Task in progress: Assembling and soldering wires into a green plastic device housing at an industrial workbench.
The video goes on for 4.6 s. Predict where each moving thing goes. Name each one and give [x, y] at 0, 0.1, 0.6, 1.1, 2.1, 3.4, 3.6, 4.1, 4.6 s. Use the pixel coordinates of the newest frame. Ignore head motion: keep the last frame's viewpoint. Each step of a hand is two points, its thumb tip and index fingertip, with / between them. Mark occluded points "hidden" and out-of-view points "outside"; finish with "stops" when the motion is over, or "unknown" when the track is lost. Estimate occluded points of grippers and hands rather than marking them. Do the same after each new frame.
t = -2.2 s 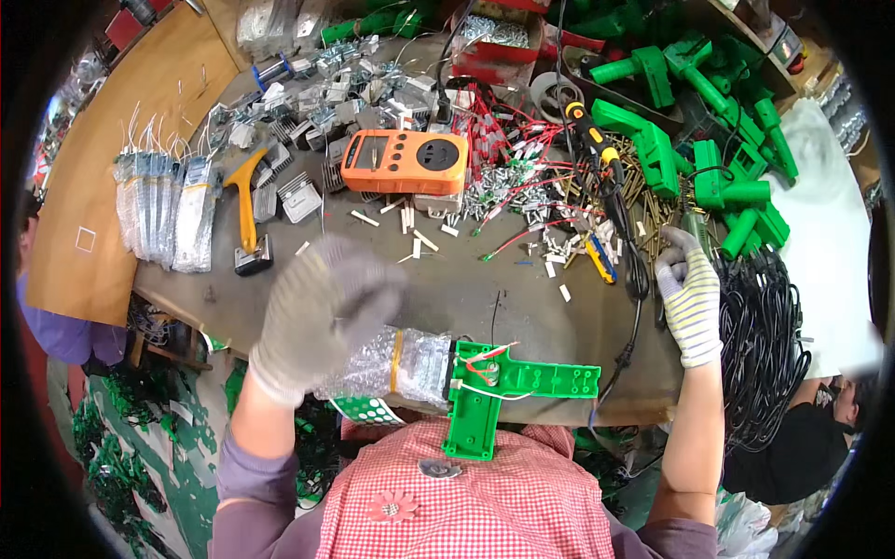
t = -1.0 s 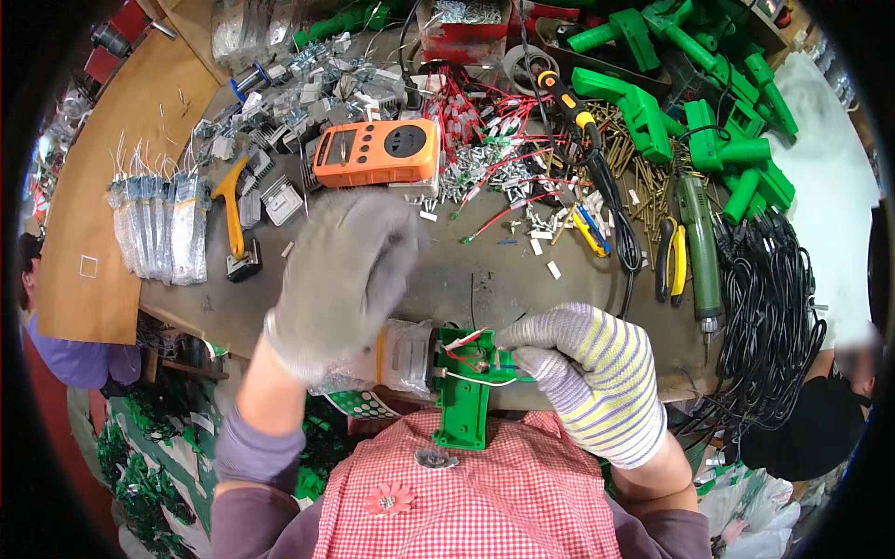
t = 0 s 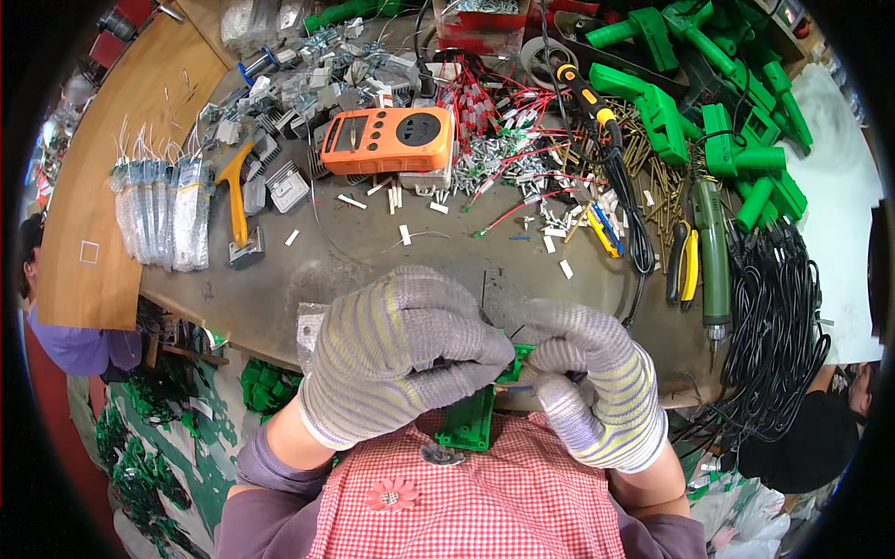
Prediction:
black power cord: [629, 316] [628, 321] [631, 312] [628, 320] [615, 329] [624, 330] [629, 312] [619, 333] [629, 310]
left hand: [493, 370]/[487, 355] [495, 385]/[487, 365] [500, 401]/[498, 380] [481, 402]/[464, 386] [472, 366]/[470, 342] [490, 384]/[488, 367] [493, 379]/[490, 362] [490, 378]/[496, 359] [497, 381]/[501, 369]
right hand: [523, 384]/[518, 327] [537, 383]/[538, 300] [539, 383]/[537, 291] [514, 390]/[511, 363] [475, 385]/[490, 363] [538, 401]/[551, 378] [531, 388]/[541, 371] [521, 388]/[531, 373] [538, 382]/[542, 374]

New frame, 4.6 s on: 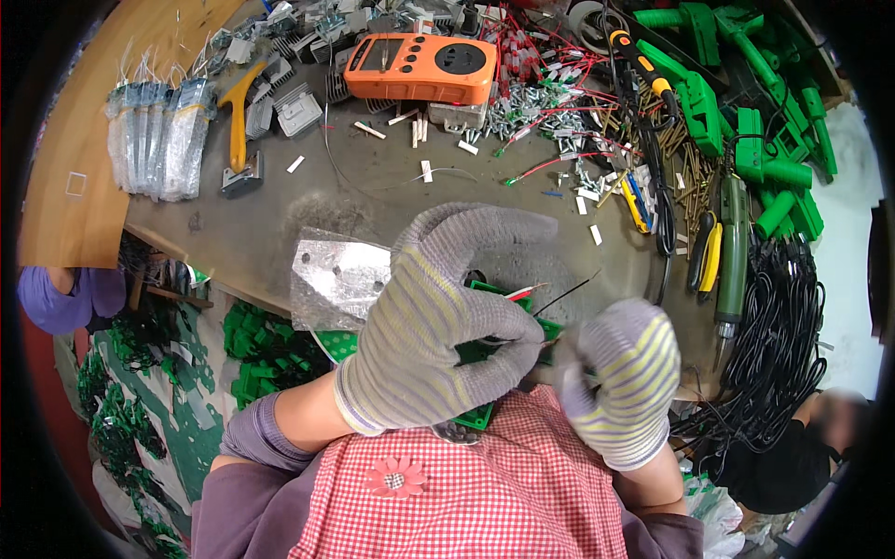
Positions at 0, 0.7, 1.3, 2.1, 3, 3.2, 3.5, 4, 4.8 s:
black power cord: [660, 291] [652, 283] [654, 274] [661, 285] [632, 337] [648, 305] [667, 260] hidden hidden
small white insulating sleeve: hidden hidden hidden [611, 370] [585, 363] stops
left hand: [519, 348]/[528, 334] [503, 349]/[506, 319] [506, 342]/[498, 335] [548, 313]/[584, 235] [563, 326]/[617, 231] [563, 327]/[616, 224] [570, 333]/[653, 228] [572, 335]/[650, 226] [564, 339]/[660, 244]
right hand: [560, 354]/[569, 346] [547, 358]/[562, 350] [526, 367]/[537, 344] [573, 330]/[591, 333] [636, 296]/[650, 286] [612, 330]/[616, 314] [602, 339]/[608, 336] [605, 337]/[608, 337] [623, 330]/[627, 309]

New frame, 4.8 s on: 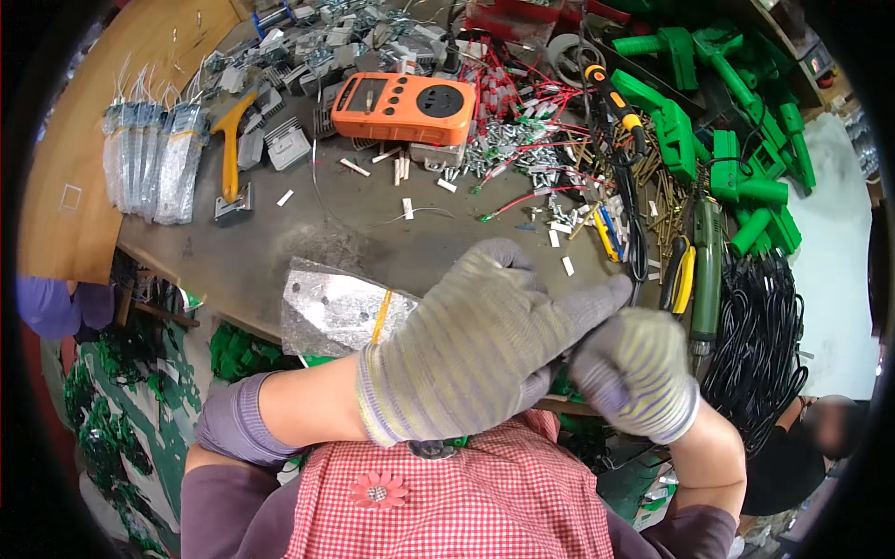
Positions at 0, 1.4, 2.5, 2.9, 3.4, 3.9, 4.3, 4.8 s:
black and yellow soldering iron: [615, 102] [678, 287] [615, 174] [620, 179] [644, 182] [631, 231] [615, 237] [647, 222]
thin silver solder wire: [322, 207] [523, 300] [477, 305] [492, 307] [475, 314] [473, 373] [479, 373] [333, 265]
left hand: [536, 363]/[624, 275] [483, 295]/[484, 287] [447, 302]/[453, 300] [466, 309]/[471, 302] [445, 315]/[452, 309] [456, 368]/[457, 363] [459, 374]/[461, 368] [441, 352]/[445, 340]
right hand: [594, 352]/[596, 333] [740, 257]/[712, 250] [651, 87]/[626, 103] [651, 93]/[627, 113] [690, 101]/[662, 116] [690, 121]/[649, 136] [664, 127]/[629, 145] [701, 123]/[667, 142]

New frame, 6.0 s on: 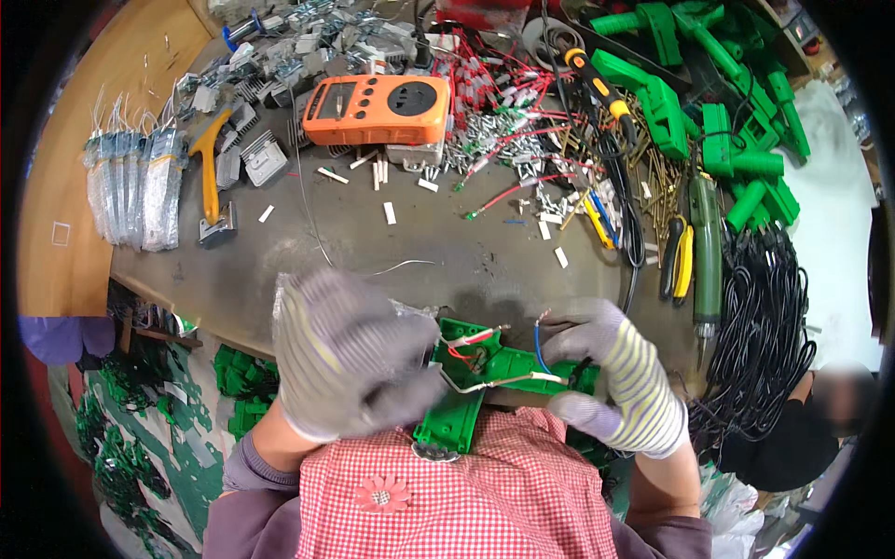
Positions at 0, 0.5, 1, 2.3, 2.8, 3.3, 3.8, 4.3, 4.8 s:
black power cord: [626, 300] [626, 293] [616, 302] [579, 339] [602, 336] [614, 323] [569, 341] [583, 339] [560, 349]
small white insulating sleeve: [547, 377] [536, 389] [498, 391] hidden hidden hidden hidden hidden hidden
short white insulating sleeve: hidden hidden hidden hidden hidden hidden [573, 322] [560, 302] [546, 283]
left hand: [430, 362]/[420, 320] [470, 410]/[476, 391] [450, 406]/[450, 393] [508, 370]/[506, 349] [513, 365]/[512, 348] [506, 367]/[506, 347] [507, 367]/[506, 344] [510, 369]/[504, 342] [520, 357]/[513, 344]
right hand: [553, 393]/[562, 357] [541, 395]/[556, 367] [513, 401]/[532, 378] [548, 374]/[572, 337] [585, 259]/[594, 248] [576, 205]/[582, 195] [588, 321]/[586, 306] [545, 356]/[539, 339] [559, 333]/[569, 317]

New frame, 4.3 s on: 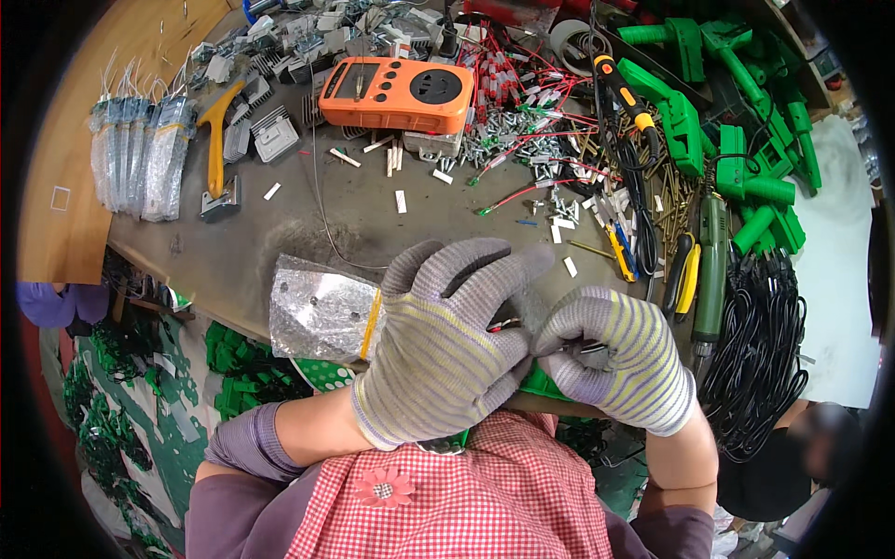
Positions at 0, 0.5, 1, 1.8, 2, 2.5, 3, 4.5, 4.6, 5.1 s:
green plastic housing with bubble-wrapped plate: [537, 382] [537, 382] [461, 367] [485, 322] [485, 322] [485, 322] [485, 322] [467, 310] stops
black power cord: [590, 348] [567, 354] [604, 334] [637, 269] stops
short white insulating sleeve: [570, 306] [558, 283] [546, 260] stops
gray finned metal block: hidden hidden hidden hidden hidden [316, 90] [339, 328] [432, 381] [429, 387] [426, 395]
left hand: [512, 371]/[510, 343] [523, 359]/[519, 346] [396, 373]/[419, 276] [283, 151]/[273, 129] [287, 114]/[276, 107] [317, 124]/[305, 81] [279, 312]/[387, 252] [431, 406]/[448, 358] [424, 409]/[448, 356] [415, 406]/[434, 364]
right hand: [550, 361]/[545, 343] [567, 339]/[578, 324] [634, 323]/[624, 311] outside/[608, 497] outside outside/[623, 556] [549, 410]/[570, 356] [489, 415]/[484, 397] stops

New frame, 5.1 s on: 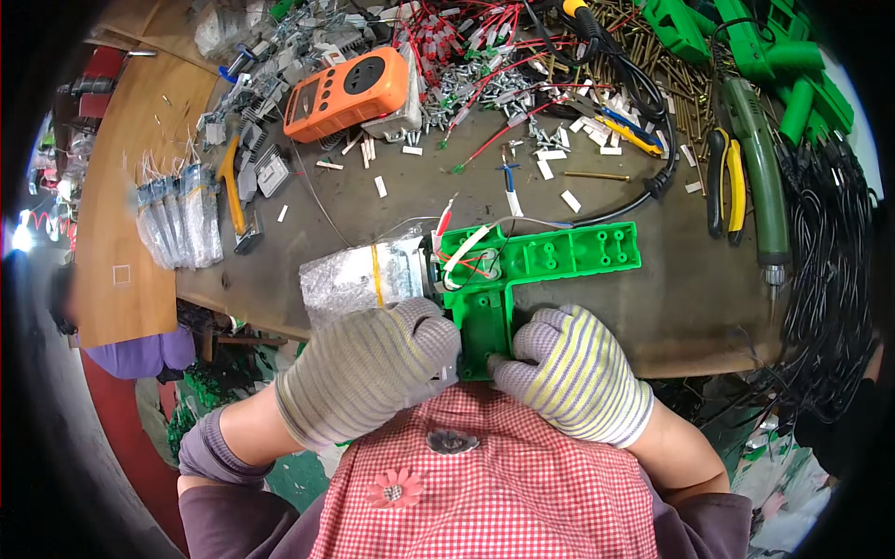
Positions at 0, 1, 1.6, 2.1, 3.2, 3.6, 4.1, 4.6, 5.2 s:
green plastic housing with bubble-wrapped plate: [478, 279] [578, 252] [505, 284] [499, 282] [460, 269] [460, 269] [483, 275] [481, 282] [479, 275]
small thermostat with thin metal probe: hidden hidden hidden hidden [347, 323] [399, 313] [483, 294] [498, 305] hidden
left hand: [437, 384]/[445, 338] [491, 350]/[523, 218] [287, 37]/[283, 41] [276, 11]/[269, 26] [362, 319]/[403, 321] [330, 326]/[363, 286] [467, 389]/[488, 331] [458, 404]/[488, 347] [473, 399]/[494, 350]
right hand: [509, 389]/[509, 375] [525, 379]/[519, 346] [519, 383]/[517, 359] [516, 387]/[511, 363] [535, 370]/[515, 324] [598, 362]/[580, 334] [667, 359]/[658, 344] [591, 335]/[574, 320] [513, 330]/[493, 281]

